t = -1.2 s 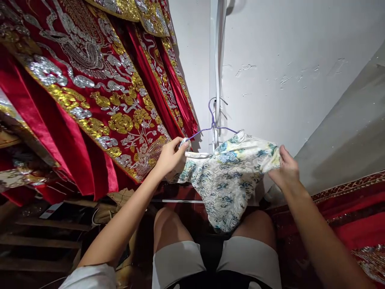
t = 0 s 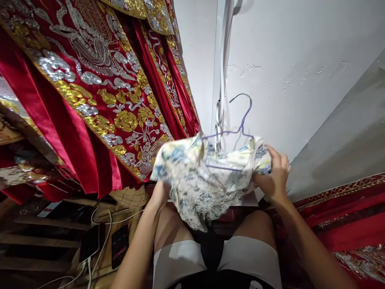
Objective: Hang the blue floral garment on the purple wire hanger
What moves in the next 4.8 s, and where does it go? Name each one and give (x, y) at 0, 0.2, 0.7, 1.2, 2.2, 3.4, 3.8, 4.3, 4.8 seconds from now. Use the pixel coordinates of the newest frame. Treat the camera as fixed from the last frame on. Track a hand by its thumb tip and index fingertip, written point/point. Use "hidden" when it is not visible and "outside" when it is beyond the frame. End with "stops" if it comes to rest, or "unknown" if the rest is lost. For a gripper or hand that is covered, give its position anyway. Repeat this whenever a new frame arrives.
blue floral garment: (206, 178) (213, 171) (215, 178) (209, 177) (223, 169) (221, 172) (223, 173) (224, 174) (220, 171)
purple wire hanger: (235, 143) (228, 129) (222, 139) stops
left hand: (172, 161)/(185, 167) (191, 184)/(192, 179) (190, 194)/(191, 197) (193, 198)/(194, 199) (218, 199)/(219, 200) (221, 201)/(222, 207) (223, 204)/(223, 211) (231, 148)/(232, 149) (173, 166)/(175, 164)
right hand: (251, 167)/(264, 146) (248, 156)/(259, 131) (244, 180)/(248, 171) (214, 188)/(220, 196) (218, 194)/(219, 205) (229, 165)/(231, 171) (234, 150)/(233, 152) (234, 153)/(234, 159) (232, 193)/(235, 200)

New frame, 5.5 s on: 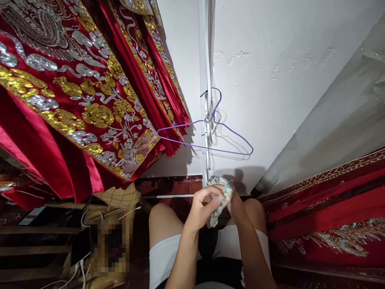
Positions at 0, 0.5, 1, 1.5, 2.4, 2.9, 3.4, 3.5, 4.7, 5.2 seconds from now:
blue floral garment: (220, 197) (212, 200) (208, 188) (207, 181) (226, 179) (220, 173) (234, 170) (232, 189) (195, 168) (199, 175)
purple wire hanger: (208, 134) (208, 134) (208, 134) (223, 140) (212, 134) (212, 130) (229, 119) (220, 140) (205, 120) (203, 131)
left hand: (223, 198)/(224, 202) (199, 185)/(208, 181) (181, 193)/(172, 200) (182, 149)/(188, 143) (175, 136)/(175, 129) (168, 146)/(170, 145) (197, 126)/(198, 126) (199, 140)/(200, 139) (159, 170)/(172, 170) unknown
right hand: (229, 180)/(217, 190) (210, 192)/(213, 194) (221, 149)/(218, 151) (231, 169)/(226, 168) (261, 155)/(257, 161) (273, 145)/(253, 151) (308, 150)/(289, 151) (287, 195)/(266, 189) (238, 137)/(244, 126) (225, 183)/(224, 186)

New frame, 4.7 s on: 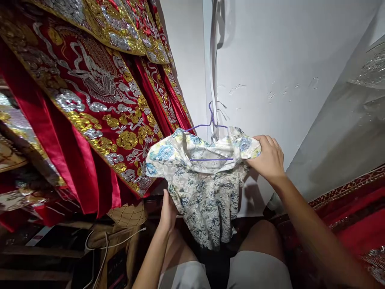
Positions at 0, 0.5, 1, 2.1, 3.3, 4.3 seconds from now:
blue floral garment: (205, 183) (207, 191) (200, 194) (216, 178) stops
purple wire hanger: (212, 138) (214, 148) stops
right hand: (244, 152)/(248, 142) (234, 199)/(234, 203) (219, 209)/(222, 221) (218, 210)/(219, 214) (218, 210)/(218, 219) (223, 205)/(223, 215)

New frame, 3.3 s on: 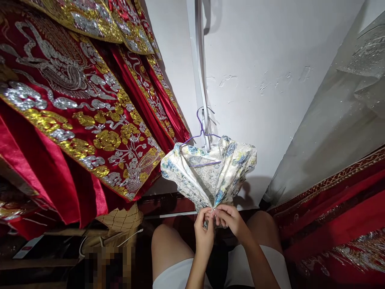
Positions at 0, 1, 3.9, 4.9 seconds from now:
blue floral garment: (211, 174) (210, 174) (223, 214) (207, 194)
left hand: (214, 212)/(214, 211) (216, 214)/(218, 215) (210, 189)/(217, 195) (171, 184)/(168, 187)
right hand: (213, 208)/(213, 217) (218, 203)/(218, 212) (223, 203)/(225, 200) (230, 161)/(237, 165)

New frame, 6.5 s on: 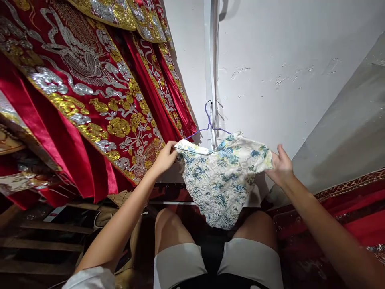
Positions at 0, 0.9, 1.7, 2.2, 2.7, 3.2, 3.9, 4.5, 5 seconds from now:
blue floral garment: (221, 177) (207, 210) (173, 219) (203, 173) (211, 182) (206, 182) (219, 174) (216, 177) (217, 173)
purple wire hanger: (211, 135) (190, 165) (188, 176) (215, 128) (215, 141) stops
left hand: (178, 150)/(180, 144) (202, 153)/(195, 145) (198, 176)/(194, 149) (188, 189)/(188, 183) (195, 204)/(201, 200) (184, 202)/(183, 202) (219, 209)/(219, 213) (218, 212)/(218, 211) (221, 211)/(223, 214)
right hand: (273, 144)/(253, 150) (223, 183)/(214, 162) (217, 175)/(220, 153) (241, 156)/(245, 127) (240, 193)/(238, 199) (216, 200)/(222, 212) (217, 200)/(218, 216) (216, 209)/(218, 220) (225, 161)/(227, 169)

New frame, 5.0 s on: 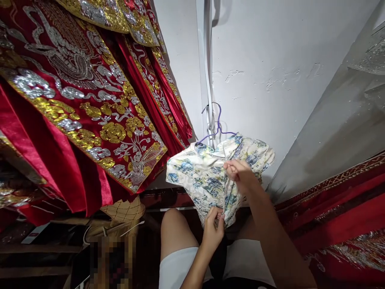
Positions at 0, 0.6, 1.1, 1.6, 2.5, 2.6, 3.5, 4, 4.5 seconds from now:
blue floral garment: (217, 175) (214, 174) (219, 176) (209, 175) (224, 205) (227, 209) (214, 195) (212, 199) (215, 193)
purple wire hanger: (217, 136) (217, 136) (217, 136) (217, 136) (217, 136) (217, 136) (217, 136) (217, 136) (224, 147)
left hand: (223, 214)/(225, 217) (215, 192)/(216, 184) (212, 153)/(213, 156) (151, 178)/(154, 181) (227, 218)/(226, 198) (208, 206)/(203, 187) (186, 201)/(181, 205) (170, 192)/(168, 194) (176, 152)/(181, 149)
right hand: (225, 162)/(227, 170) (222, 161)/(220, 169) (218, 162)/(219, 171) (216, 205)/(219, 216) unknown

